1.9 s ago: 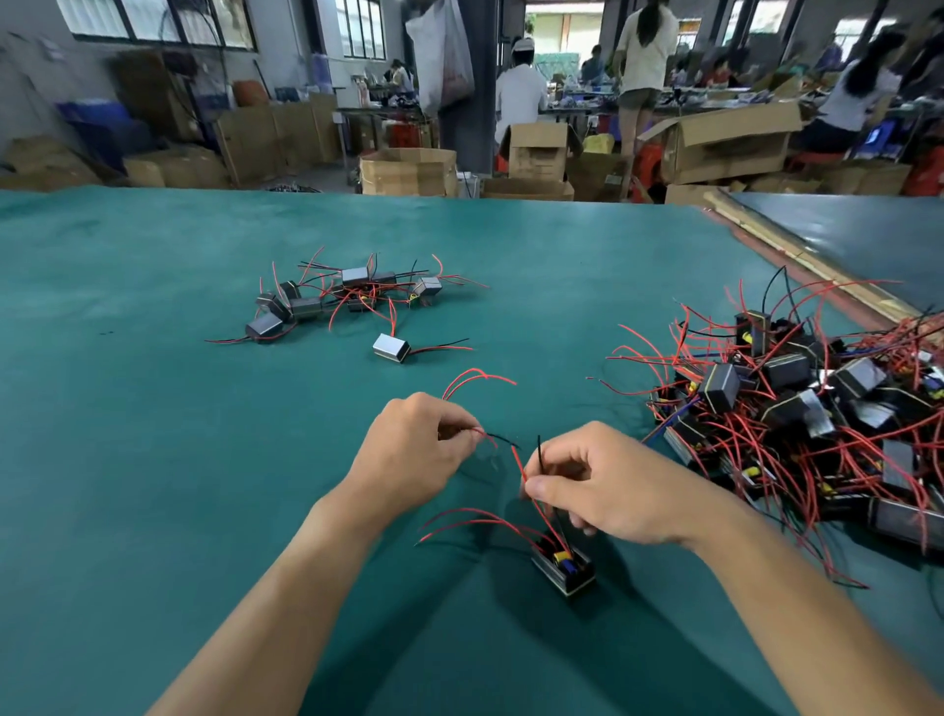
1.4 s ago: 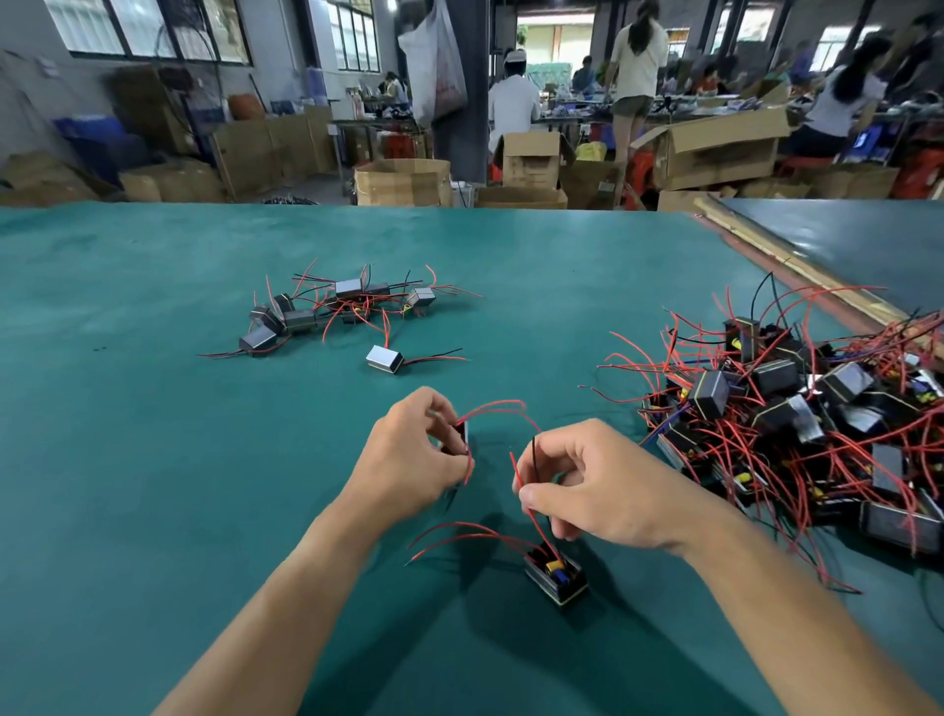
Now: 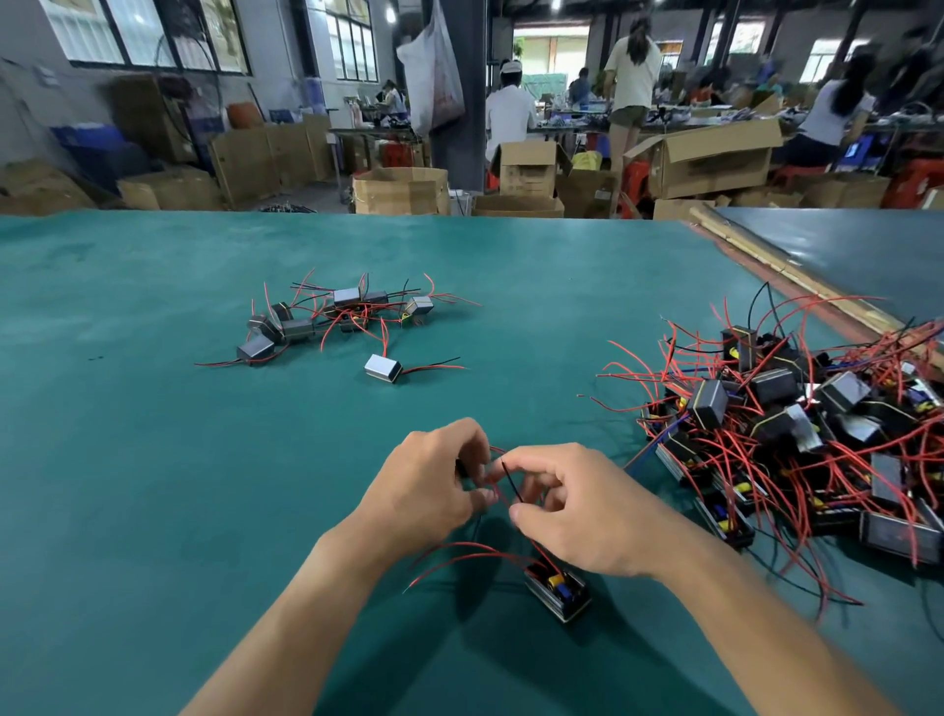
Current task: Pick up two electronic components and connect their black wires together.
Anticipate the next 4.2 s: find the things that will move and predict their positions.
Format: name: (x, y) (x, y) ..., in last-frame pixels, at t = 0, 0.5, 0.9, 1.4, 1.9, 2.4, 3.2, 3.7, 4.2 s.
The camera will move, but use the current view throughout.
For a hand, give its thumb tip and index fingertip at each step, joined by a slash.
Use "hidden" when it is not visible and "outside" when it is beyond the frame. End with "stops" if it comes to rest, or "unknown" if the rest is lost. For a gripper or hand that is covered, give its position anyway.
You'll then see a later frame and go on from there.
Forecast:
small black and silver electronic module with red and black wires: (462, 468) (459, 462) (458, 468) (469, 471) (469, 471) (465, 471) (485, 481) (476, 476) (477, 476)
small black and silver electronic module with red and black wires: (558, 589) (558, 588) (557, 589) (563, 599) (565, 589) (563, 596) (569, 608) (571, 601) (573, 598)
left hand: (490, 496)/(484, 471) (451, 481)/(488, 463) (471, 481)/(484, 466) (492, 479)/(487, 473) (508, 477)/(481, 472) (496, 480)/(485, 472) (511, 491)/(509, 481) (494, 483)/(494, 482) (504, 487)/(509, 474)
right hand: (511, 508)/(475, 484) (510, 506)/(493, 503) (502, 511)/(476, 487) (515, 509)/(498, 507) (539, 474)/(526, 479) (535, 494)/(507, 479) (525, 532)/(498, 522) (549, 462)/(534, 473) (547, 445)/(529, 449)

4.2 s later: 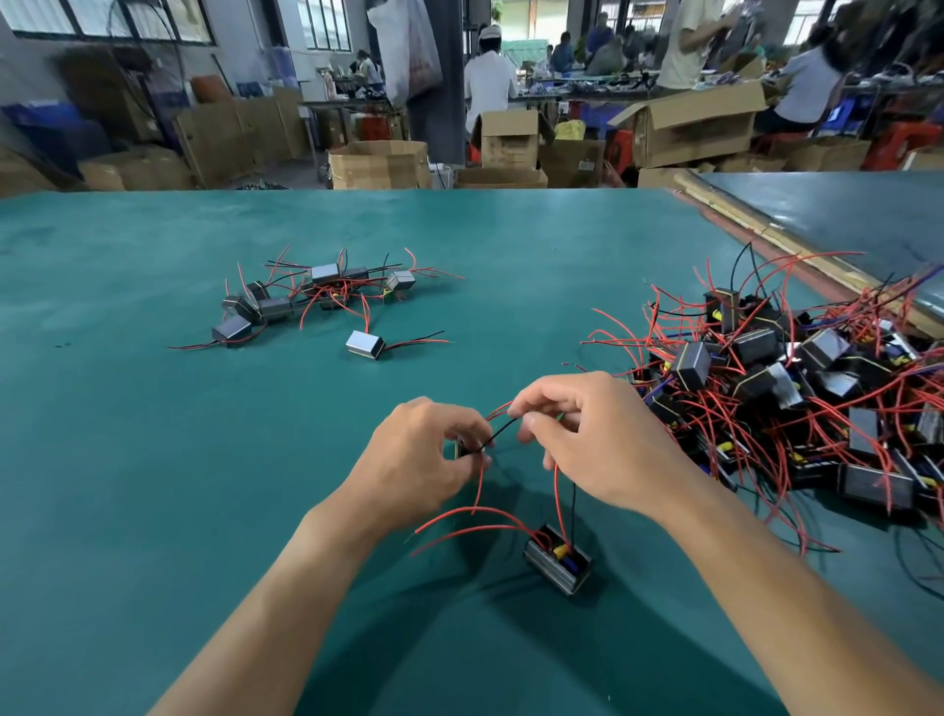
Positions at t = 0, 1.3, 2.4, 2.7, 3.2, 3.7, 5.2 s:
small black and silver electronic module with red and black wires: (462, 447) (449, 441) (457, 436) (462, 434) (452, 494) (453, 498) (433, 491)
small black and silver electronic module with red and black wires: (558, 559) (558, 560) (563, 556) (565, 545) (553, 532) (552, 531) (555, 482)
left hand: (489, 457)/(493, 444) (499, 457)/(500, 454) (490, 428)/(490, 412) (489, 427)/(479, 446) (495, 413)/(508, 417) (505, 421)/(514, 423) (489, 413)/(490, 421)
right hand: (529, 414)/(511, 418) (525, 441)/(531, 441) (520, 444)/(526, 455) (527, 434)/(534, 444) (517, 429)/(528, 441) (516, 429)/(529, 442) (554, 372)/(540, 389)

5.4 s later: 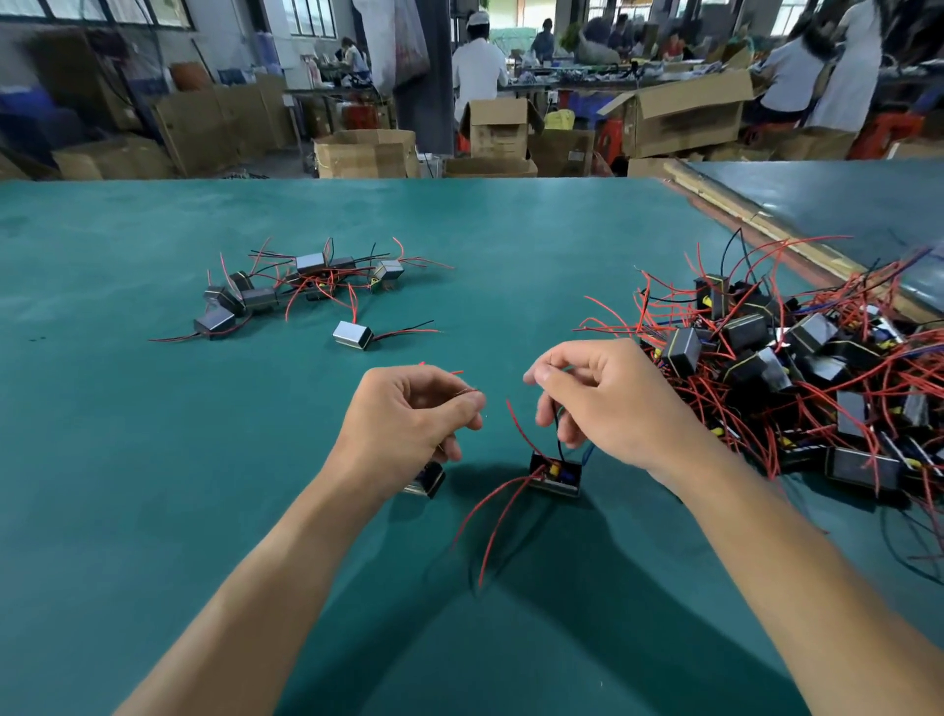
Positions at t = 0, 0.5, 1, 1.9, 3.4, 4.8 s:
small black and silver electronic module with red and black wires: (423, 480) (431, 477) (433, 474) (426, 470) (441, 469) (444, 484)
left hand: (478, 397)/(476, 408) (482, 401)/(472, 405) (493, 407)/(487, 398) (481, 404)/(460, 392) (482, 403)/(497, 408) (520, 428)/(519, 430)
right hand: (542, 368)/(529, 391) (512, 418)/(518, 425) (502, 418)/(522, 441) (516, 390)/(526, 406) (500, 415)/(517, 425) (497, 423)/(492, 424)

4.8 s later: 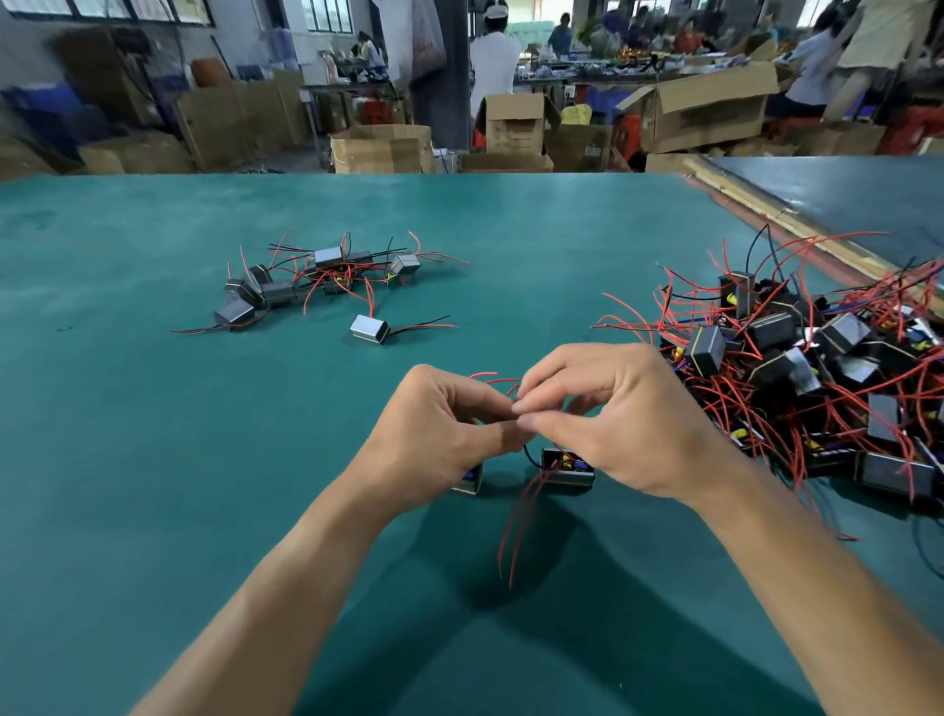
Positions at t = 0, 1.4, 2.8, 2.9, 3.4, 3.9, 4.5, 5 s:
left hand: (542, 424)/(541, 426) (528, 427)/(535, 438) (526, 425)/(528, 444) (524, 424)/(525, 440) (534, 431)/(530, 454) (521, 426)/(528, 441) (519, 414)/(523, 431) (521, 425)/(522, 442)
right hand: (518, 418)/(513, 419) (533, 423)/(533, 425) (543, 420)/(541, 423) (541, 422)/(543, 425) (531, 429)/(533, 433) (524, 423)/(545, 430) (534, 416)/(522, 415) (530, 420)/(525, 419)

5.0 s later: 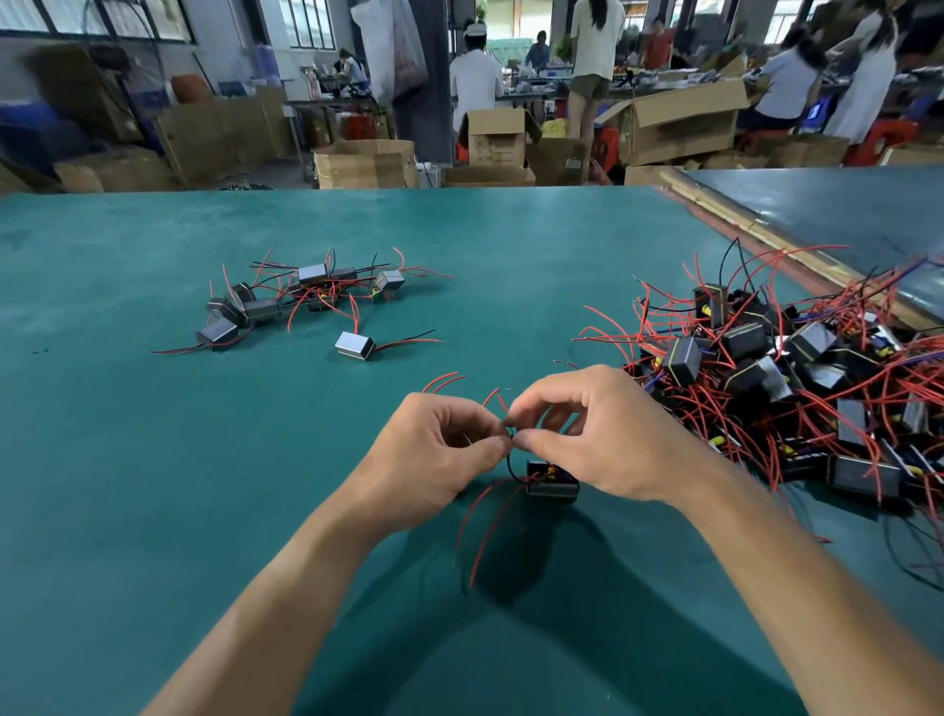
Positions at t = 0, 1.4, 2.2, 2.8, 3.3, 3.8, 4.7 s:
left hand: (504, 440)/(505, 456) (511, 447)/(514, 467) (512, 460)/(514, 468) (511, 430)/(510, 447) (503, 414)/(499, 439) (496, 410)/(487, 437) (496, 413)/(496, 414)
right hand: (512, 435)/(508, 434) (527, 449)/(521, 449) (520, 448)/(532, 465) (522, 388)/(504, 390) (511, 429)/(491, 428) (533, 401)/(519, 382) (540, 383)/(528, 391)

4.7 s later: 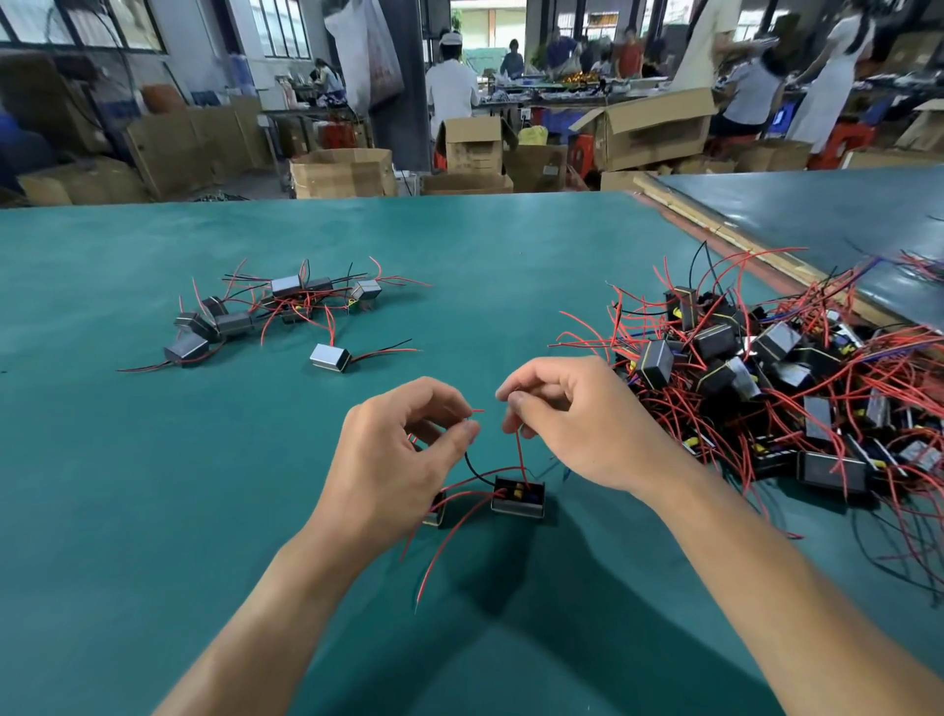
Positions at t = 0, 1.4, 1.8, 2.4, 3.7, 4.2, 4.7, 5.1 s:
left hand: (471, 428)/(469, 429) (452, 416)/(459, 401) (473, 424)/(482, 427) (482, 433)/(478, 438) (480, 434)/(480, 432) (468, 424)/(471, 422) (468, 430)/(474, 432) (480, 440)/(486, 437)
right hand: (514, 395)/(501, 404) (501, 399)/(490, 407) (490, 404)/(480, 404) (486, 412)/(491, 431) (485, 416)/(487, 439) (487, 425)/(488, 437) (492, 435)/(486, 443) (485, 428)/(481, 434)

